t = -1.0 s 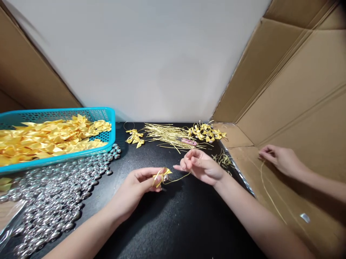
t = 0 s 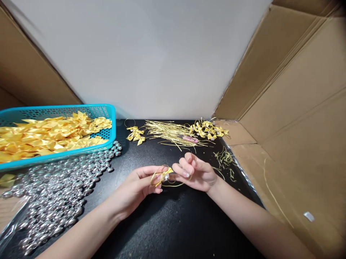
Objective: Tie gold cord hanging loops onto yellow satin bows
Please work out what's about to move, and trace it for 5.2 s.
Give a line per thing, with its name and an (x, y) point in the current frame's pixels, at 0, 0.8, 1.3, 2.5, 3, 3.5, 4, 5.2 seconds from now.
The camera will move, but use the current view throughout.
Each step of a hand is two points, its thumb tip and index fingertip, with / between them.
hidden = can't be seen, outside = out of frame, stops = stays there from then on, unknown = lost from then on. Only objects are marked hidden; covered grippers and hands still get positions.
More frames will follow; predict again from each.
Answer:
gold cord on a needle: (175, 186) (176, 185) (186, 184) (230, 166) (238, 176) (220, 168) (214, 170) (172, 181)
left hand: (166, 176)/(168, 170) (166, 175)/(168, 169) (168, 177)/(171, 173) (166, 175)/(170, 173) (165, 177)/(170, 176) (168, 177)/(171, 180) (165, 175)/(170, 177) (169, 177)/(170, 171)
right hand: (194, 165)/(189, 163) (199, 165)/(194, 163) (226, 188)/(221, 187) outside unknown

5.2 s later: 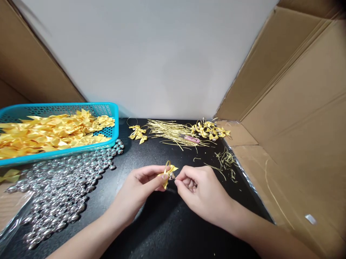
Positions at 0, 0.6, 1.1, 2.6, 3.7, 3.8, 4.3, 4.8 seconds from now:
gold cord on a needle: (175, 180) (177, 181) (177, 180) (177, 187) (176, 191) stops
left hand: (171, 176)/(172, 170) (169, 174)/(172, 172) (174, 186)/(173, 174) (169, 177)/(165, 179) (165, 175)/(166, 179) (165, 175)/(165, 179) (165, 175)/(164, 180) (166, 172)/(164, 179)
right hand: (181, 184)/(179, 192) (184, 185)/(181, 193) (183, 183)/(182, 193) (180, 182)/(179, 190) (172, 182)/(178, 183) stops

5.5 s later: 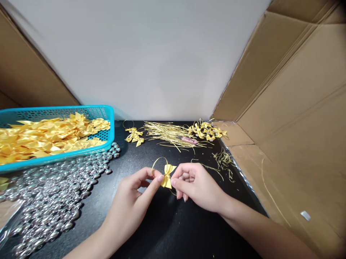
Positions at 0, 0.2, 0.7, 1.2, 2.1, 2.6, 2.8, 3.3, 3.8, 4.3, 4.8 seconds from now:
yellow satin bow with silver bell: (168, 176) (169, 176) (169, 176) (168, 180) (164, 189) (163, 190) (163, 189) (165, 185) (165, 181) (165, 180) (166, 179)
gold cord on a needle: (174, 193) (173, 193) (172, 189) (171, 189) (167, 189) (166, 189) (166, 188) (168, 185) stops
left hand: (163, 178)/(163, 184) (163, 181)/(163, 187) (161, 183)/(161, 184) (160, 183)/(161, 182) (161, 185)/(161, 196) (158, 186)/(158, 198) (160, 182)/(158, 196) (162, 178)/(159, 193) (161, 178)/(157, 190) stops
right hand: (170, 184)/(173, 186) (170, 183)/(172, 186) (168, 185)/(172, 186) (169, 187)/(171, 189) (168, 196)/(170, 198) (169, 197)/(170, 199) (169, 195)/(171, 197) (170, 190)/(173, 194) stops

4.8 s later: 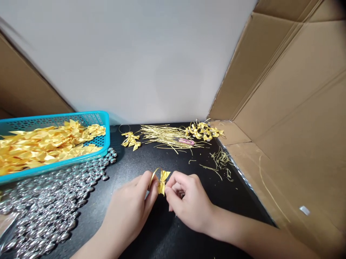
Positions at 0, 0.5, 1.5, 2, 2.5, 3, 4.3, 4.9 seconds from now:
yellow satin bow with silver bell: (163, 182) (164, 180) (161, 178) (163, 180) (164, 180) (165, 180) (166, 188) (162, 186)
gold cord on a needle: (165, 186) (164, 188) (163, 191) (165, 185) (164, 184) (163, 186) (167, 193) (166, 195)
left hand: (156, 183)/(153, 193) (157, 186)/(155, 194) (159, 179)/(157, 197) (162, 183)/(161, 199) (162, 180)/(158, 197) (163, 183)/(160, 200) (167, 187)/(165, 203) (165, 188)/(158, 203)
right hand: (168, 191)/(170, 198) (165, 189)/(168, 197) (165, 189)/(163, 198) (165, 185)/(161, 194) (167, 185)/(163, 194) (173, 177)/(171, 175) (168, 186)/(167, 188) (165, 183)/(164, 187)

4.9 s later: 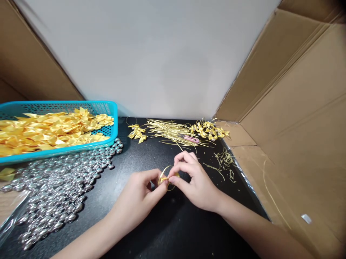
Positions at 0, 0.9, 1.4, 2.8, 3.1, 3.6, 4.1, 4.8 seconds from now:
gold cord on a needle: (171, 189) (170, 183) (191, 158) (212, 147) (212, 146) (217, 147) (228, 143) (238, 156)
left hand: (170, 182)/(162, 196) (165, 177)/(160, 187) (164, 176)/(157, 185) (167, 181)/(159, 191) (167, 181)/(159, 191) (167, 182)/(160, 191) (167, 177)/(164, 187) (171, 183)/(170, 192)
right hand: (171, 177)/(170, 181) (183, 162)/(187, 163) (217, 141)/(221, 140) (258, 115)/(268, 117) (255, 115)/(265, 115) (263, 114)/(270, 114) (298, 111)/(311, 112) (332, 120)/(334, 120)

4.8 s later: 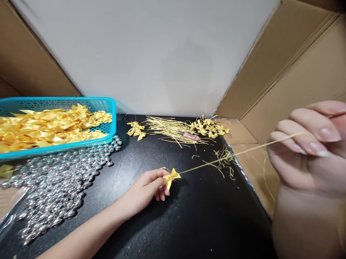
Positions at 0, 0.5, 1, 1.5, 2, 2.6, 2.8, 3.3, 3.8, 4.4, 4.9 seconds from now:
yellow satin bow with silver bell: (171, 178) (174, 186) (171, 184) (167, 165) (163, 162) (164, 172) (164, 174) (169, 171) (163, 174) (165, 171) (164, 170)
gold cord on a needle: (238, 153) (212, 167) (232, 166) (206, 201) (171, 188) (173, 193) (173, 193) (173, 193) (173, 192) (165, 181) (165, 186)
left hand: (170, 180)/(169, 189) (177, 185)/(168, 197) (173, 186)/(167, 196) (166, 166)/(164, 177) (162, 165)/(162, 173) (166, 174)/(164, 184) (167, 174)/(167, 182) (171, 176)/(173, 177) (171, 174)/(170, 175) (166, 171)/(165, 175) (163, 172)/(164, 173)
right hand: (342, 114)/(343, 115) (266, 129)/(273, 138) (310, 130)/(321, 132) (284, 235)/(268, 225) (178, 196)/(181, 201) (169, 170)/(167, 171) (168, 173)/(165, 174) (170, 170)/(175, 158) (168, 170)/(170, 169) (178, 180)/(172, 184) (168, 172)/(166, 176)

